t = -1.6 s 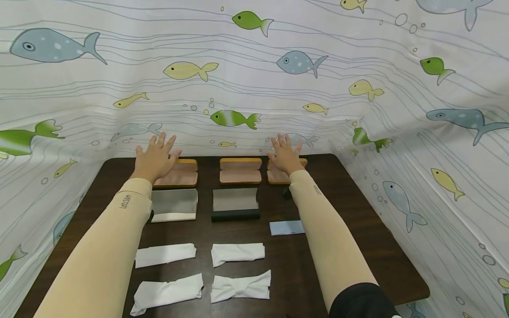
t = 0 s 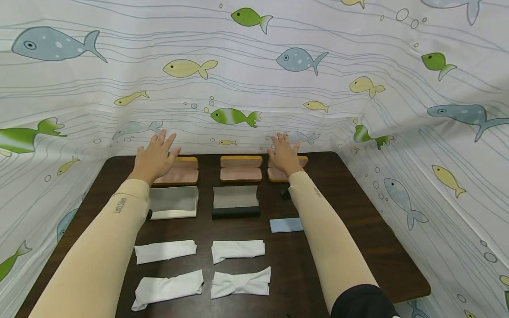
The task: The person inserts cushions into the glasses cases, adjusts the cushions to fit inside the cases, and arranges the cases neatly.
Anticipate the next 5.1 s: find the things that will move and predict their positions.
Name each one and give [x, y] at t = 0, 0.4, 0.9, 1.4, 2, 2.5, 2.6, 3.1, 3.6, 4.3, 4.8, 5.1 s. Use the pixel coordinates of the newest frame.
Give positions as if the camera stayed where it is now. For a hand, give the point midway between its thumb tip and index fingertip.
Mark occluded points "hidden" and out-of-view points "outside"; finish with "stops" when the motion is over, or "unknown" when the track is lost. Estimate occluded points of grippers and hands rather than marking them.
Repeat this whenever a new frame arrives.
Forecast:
folded white cloth cushion: [238, 250] [238, 250] [238, 250] [238, 250] [238, 250] [237, 250] [237, 250] [237, 242] [236, 234] [238, 219] [238, 203] [236, 201]
left hand: [172, 140] [169, 151] [185, 193] [213, 239] [213, 252] [213, 251] [213, 251] [215, 243] [214, 233] [216, 215] [216, 201] [214, 197]
right hand: [265, 142] [267, 149] [260, 188] [253, 241] [253, 250] [251, 247] [250, 246] [250, 239] [249, 231] [249, 217] [247, 200] [247, 197]

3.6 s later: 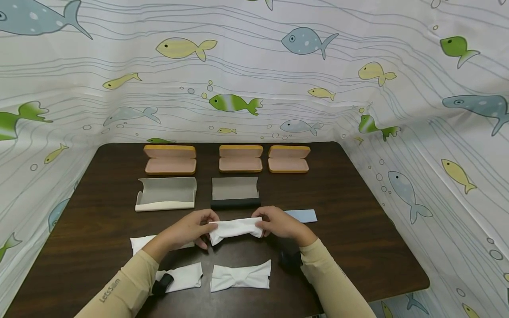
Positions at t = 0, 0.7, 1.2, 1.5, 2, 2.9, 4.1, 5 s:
folded white cloth cushion: [236, 228] [237, 213] [237, 195] stops
left hand: [214, 227] [215, 209] [215, 194] [213, 189] [215, 190] [216, 201] [212, 179] [214, 196]
right hand: [249, 226] [249, 211] [248, 193] [247, 190] [245, 189] [248, 193] [248, 177] [248, 189]

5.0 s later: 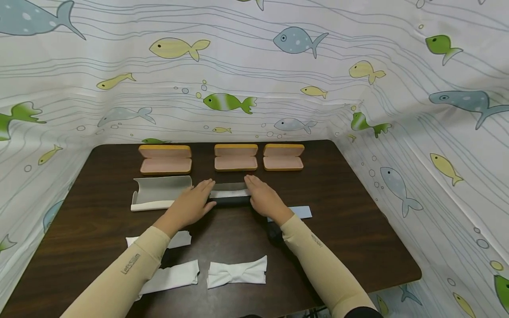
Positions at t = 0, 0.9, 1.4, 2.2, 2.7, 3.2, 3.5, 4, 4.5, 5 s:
twisted white cloth cushion: [237, 273] [237, 273] [237, 273] [237, 273] [236, 274] [236, 275] [235, 268] [232, 258] [229, 247] [228, 239]
left hand: [209, 194] [209, 212] [211, 212] [213, 262] [213, 276] [210, 281] [212, 276] [216, 260] [211, 245] [208, 234]

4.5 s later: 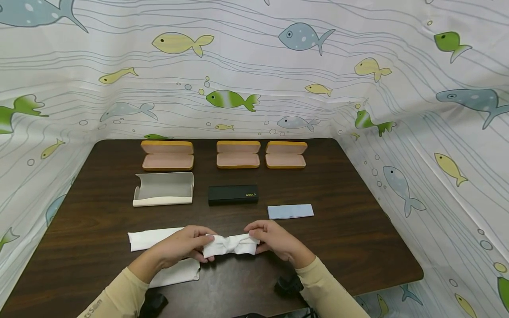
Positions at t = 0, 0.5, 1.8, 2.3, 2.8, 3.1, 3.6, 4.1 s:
twisted white cloth cushion: [231, 245] [229, 236] [229, 199] [230, 186] [234, 176] [236, 169] [237, 161] [237, 158]
left hand: [212, 242] [210, 231] [207, 194] [208, 180] [213, 169] [215, 163] [216, 155] [215, 152]
right hand: [241, 235] [243, 231] [244, 194] [246, 182] [247, 172] [249, 166] [249, 158] [248, 155]

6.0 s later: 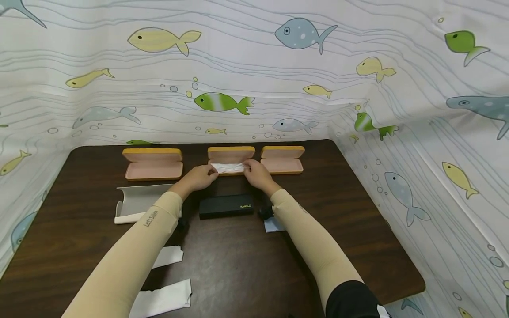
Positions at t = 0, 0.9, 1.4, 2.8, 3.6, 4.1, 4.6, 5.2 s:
folded white cloth cushion: [165, 256] [165, 256] [165, 256] [165, 256] [165, 256] [165, 256] [144, 264] [144, 265]
left hand: [212, 173] [209, 147] [211, 157] [207, 176] [143, 222] [123, 263] [120, 273] [117, 272]
right hand: [239, 166] [245, 147] [242, 156] [240, 171] [198, 200] [168, 244] [163, 256] [164, 259]

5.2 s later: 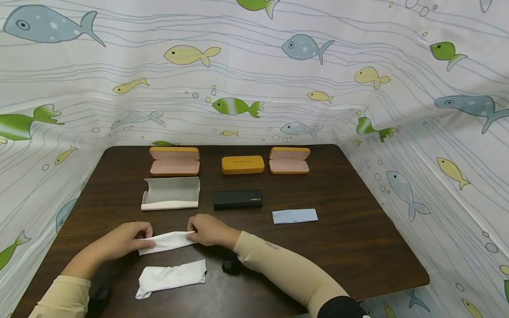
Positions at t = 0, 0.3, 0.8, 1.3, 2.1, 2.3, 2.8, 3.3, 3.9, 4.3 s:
folded white cloth cushion: [167, 241] [167, 239] [166, 237] [166, 235] [165, 222] [167, 216] [169, 203] [169, 195] stops
left hand: [145, 246] [144, 243] [146, 236] [144, 231] [142, 217] [143, 212] [144, 198] [142, 191] stops
right hand: [184, 239] [181, 237] [179, 232] [179, 232] [181, 218] [183, 213] [185, 201] [185, 194] stops

